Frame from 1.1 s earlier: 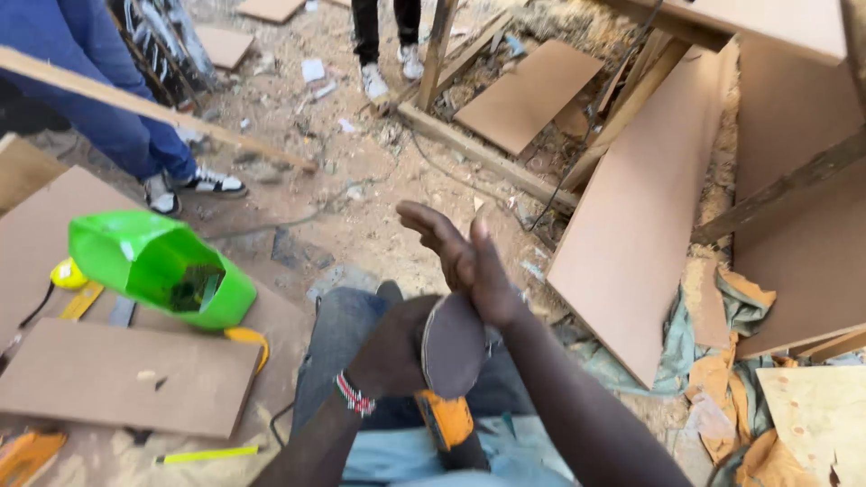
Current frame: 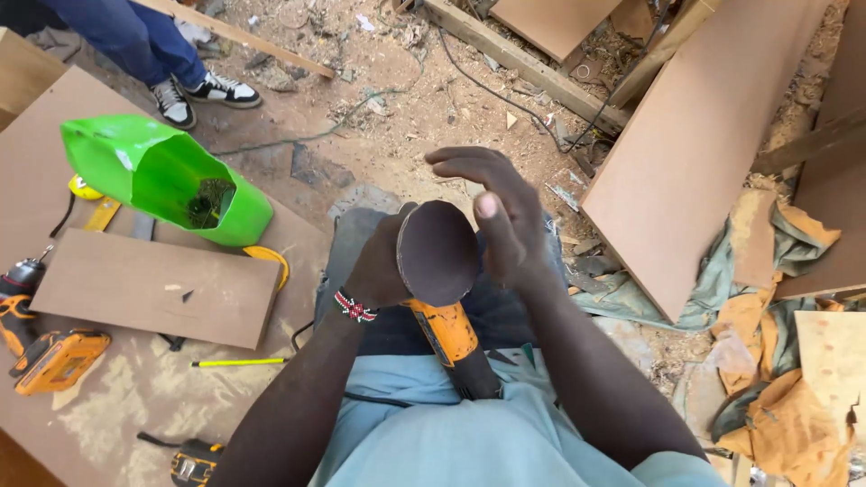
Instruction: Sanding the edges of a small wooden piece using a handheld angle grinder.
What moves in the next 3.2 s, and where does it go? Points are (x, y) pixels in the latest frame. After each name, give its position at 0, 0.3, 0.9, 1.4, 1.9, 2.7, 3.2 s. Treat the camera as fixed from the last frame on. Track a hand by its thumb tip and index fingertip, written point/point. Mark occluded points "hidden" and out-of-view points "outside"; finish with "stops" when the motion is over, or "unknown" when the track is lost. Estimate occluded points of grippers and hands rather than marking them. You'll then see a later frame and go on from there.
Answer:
orange and black angle grinder with sanding disc: (444, 314) (443, 306) (439, 315) (445, 308) (456, 319) (462, 314) (449, 322)
left hand: (447, 266)/(438, 239) (450, 257)/(440, 236) (462, 252)/(455, 235) (472, 235)/(468, 227) (490, 252)/(480, 231) (482, 285)/(467, 262) (455, 279)/(445, 249)
right hand: (490, 201)/(438, 170) (451, 238)/(446, 168) (414, 212)/(401, 206) (412, 177)/(399, 189) (410, 184)/(408, 216) (750, 195)/(787, 1) (490, 203)/(508, 142)

